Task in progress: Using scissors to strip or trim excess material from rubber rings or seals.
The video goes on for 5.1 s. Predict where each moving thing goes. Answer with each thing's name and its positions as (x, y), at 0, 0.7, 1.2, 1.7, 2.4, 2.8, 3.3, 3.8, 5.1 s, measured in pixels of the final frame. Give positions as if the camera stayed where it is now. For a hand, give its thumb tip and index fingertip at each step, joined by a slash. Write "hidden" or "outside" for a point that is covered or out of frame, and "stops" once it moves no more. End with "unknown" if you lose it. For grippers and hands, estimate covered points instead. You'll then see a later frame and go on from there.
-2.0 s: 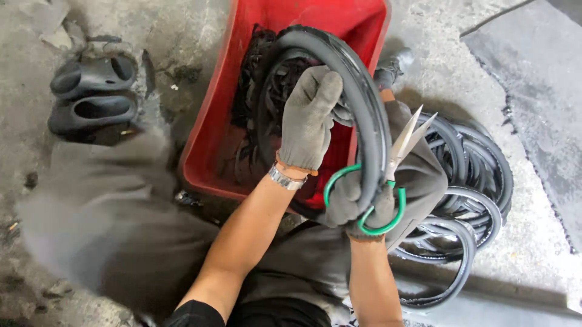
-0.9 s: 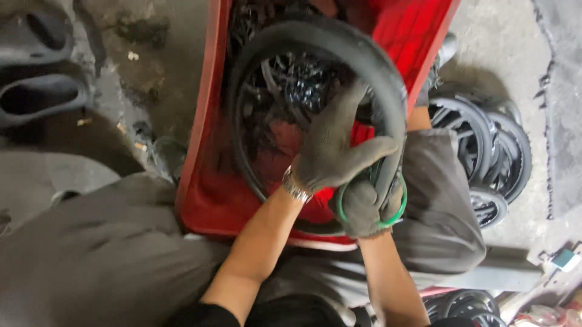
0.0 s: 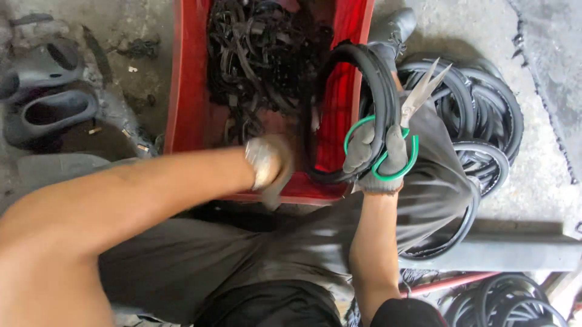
black rubber ring: (364, 104) (374, 105) (332, 95) (305, 106) (319, 96) (312, 96) (284, 93) (274, 97) (270, 102)
green-handled scissors: (400, 125) (432, 142) (385, 163) (372, 185) (390, 179) (382, 178) (372, 193) (363, 201) (346, 193)
red plastic bin: (268, 95) (284, 98) (263, 106) stops
left hand: (278, 194)/(271, 173) (316, 197)/(300, 179) (297, 62)/(325, 41) (261, 77)/(291, 43) (309, 95)/(340, 76) (283, 89)/(323, 68) (256, 76)/(299, 84) (238, 75)/(268, 70) (235, 82)/(266, 67)
right hand: (401, 131)/(369, 137) (433, 155)/(391, 158) (383, 179)/(345, 189) (353, 192)/(349, 178) (368, 178)/(369, 156) (362, 180)/(360, 163) (353, 207)/(374, 202) (358, 220)/(375, 203) (336, 214)/(357, 196)

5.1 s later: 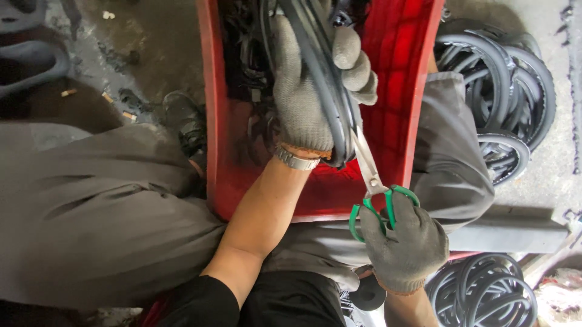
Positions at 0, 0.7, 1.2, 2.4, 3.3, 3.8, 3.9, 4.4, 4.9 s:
black rubber ring: (320, 68) (316, 70) (313, 72) (320, 70) (330, 65) (334, 65) (331, 66) (340, 64) (347, 62)
green-handled scissors: (376, 187) (368, 183) (367, 180) (373, 177) (375, 171) (376, 171) (378, 170) (380, 166) (383, 162)
left hand: (277, 30)/(328, 18) (277, 29)/(333, 48) (274, 29)/(329, 67) (279, 33)/(340, 60) (299, 37)/(348, 57) (308, 41)/(348, 44) (305, 28)/(350, 17) (320, 37)/(367, 65) (333, 60)/(360, 52)
right hand: (360, 207)/(388, 193) (353, 200)/(384, 187) (356, 204)/(359, 195) (357, 192)/(385, 188) (360, 187)/(385, 186) (360, 187)/(387, 181) (361, 186)/(388, 180) (365, 184)/(395, 172) (366, 182)/(399, 169)

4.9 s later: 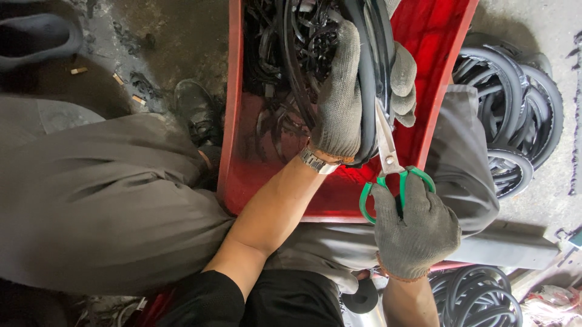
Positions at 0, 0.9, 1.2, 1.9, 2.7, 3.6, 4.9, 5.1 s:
black rubber ring: (362, 64) (367, 64) (373, 65) (377, 67) (398, 67) (389, 77) (377, 51) (377, 51)
green-handled scissors: (391, 164) (397, 155) (402, 150) (410, 143) (447, 127) (419, 150) (389, 170) (389, 168)
left hand: (349, 60)/(375, 54) (363, 42)/(407, 34) (368, 45)/(415, 20) (378, 53)/(423, 31) (390, 58)/(440, 51) (369, 23)/(430, 13) (352, 18)/(400, 21) (352, 19)/(403, 19)
right hand: (373, 183)/(407, 173) (378, 178)/(409, 170) (383, 173)/(418, 166) (389, 169)/(431, 156) (414, 142)/(431, 129) (380, 168)/(401, 154) (377, 184)/(401, 173) (378, 181)/(404, 172)

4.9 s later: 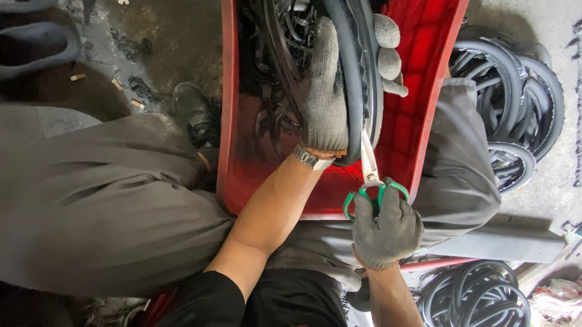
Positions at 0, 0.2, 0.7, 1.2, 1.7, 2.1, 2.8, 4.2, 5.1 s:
black rubber ring: (350, 65) (350, 65) (351, 65) (356, 61) (361, 61) (364, 60) (367, 60) (372, 62) (377, 65)
green-handled scissors: (372, 180) (372, 178) (373, 175) (378, 171) (381, 167) (385, 162) (388, 156) (397, 146) (407, 138)
left hand: (323, 32)/(373, 34) (323, 33)/(375, 32) (327, 32)/(378, 35) (336, 33)/(379, 35) (343, 34)/(385, 40) (349, 33)/(396, 45) (354, 41)/(391, 45) (364, 53)/(390, 48) (374, 61)/(393, 66)
right hand: (360, 193)/(384, 182) (361, 191)/(386, 182) (360, 188)/(387, 180) (361, 187)/(392, 175) (366, 182)/(395, 173) (369, 181)/(397, 174) (370, 177)/(397, 174) (382, 169)/(408, 162) (391, 168)/(427, 156)

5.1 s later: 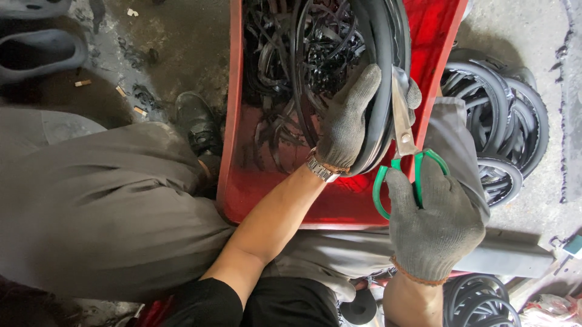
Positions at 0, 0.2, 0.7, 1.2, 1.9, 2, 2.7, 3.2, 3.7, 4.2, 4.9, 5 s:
black rubber ring: (377, 74) (381, 77) (381, 79) (374, 74) (371, 65) (368, 66) (367, 65) (369, 65) (368, 66) (367, 65) (369, 65) (364, 65)
green-handled scissors: (406, 144) (410, 141) (413, 139) (398, 162) (390, 175) (390, 176) (386, 176) (386, 170) (388, 167) (388, 164) stops
left hand: (374, 71)/(392, 76) (378, 75)/(394, 62) (368, 73)/(402, 65) (359, 61)/(389, 51) (359, 56)/(366, 19) (343, 44)/(376, 11) (347, 43)/(377, 29) (349, 43)/(380, 32) (354, 48)/(369, 26) (353, 48)/(368, 30) stops
right hand: (391, 172)/(424, 161) (394, 169)/(431, 156) (403, 166)/(425, 168) (392, 188)/(414, 170) (384, 197)/(402, 180) (383, 197)/(401, 180) (374, 196)/(392, 188) (372, 188)/(394, 177) (374, 184)/(396, 177) (373, 183)/(398, 174) (375, 180)/(400, 170) (375, 181)/(399, 169)

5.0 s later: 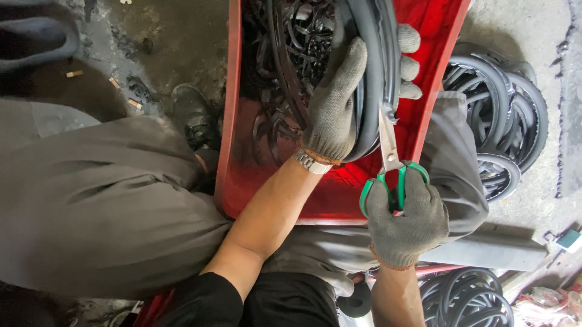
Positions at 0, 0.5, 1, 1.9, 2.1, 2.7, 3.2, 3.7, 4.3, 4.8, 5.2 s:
black rubber ring: (368, 65) (381, 68) (381, 68) (382, 66) (386, 65) (396, 68) (398, 68) (398, 69) (398, 69) (393, 71) (382, 74)
green-handled scissors: (392, 161) (393, 163) (394, 163) (396, 165) (399, 165) (400, 160) (402, 158) (406, 152) (410, 149) (411, 150) (394, 166)
left hand: (357, 49)/(376, 32) (371, 58)/(386, 35) (373, 59)/(390, 42) (376, 59)/(391, 31) (381, 59)/(400, 43) (390, 64)/(407, 49) (393, 65)/(410, 50) (391, 68)/(406, 49) (393, 73)/(412, 60) (375, 64)/(404, 51) (371, 57)/(392, 42)
right hand: (377, 182)/(401, 171) (377, 183)/(406, 168) (378, 184)/(404, 172) (381, 184)/(408, 174) (383, 183)/(408, 176) (384, 180)/(407, 174) (384, 177)/(410, 171) (389, 171)/(410, 167) (395, 170)/(420, 163) (397, 175)/(415, 164) (376, 186)/(408, 169)

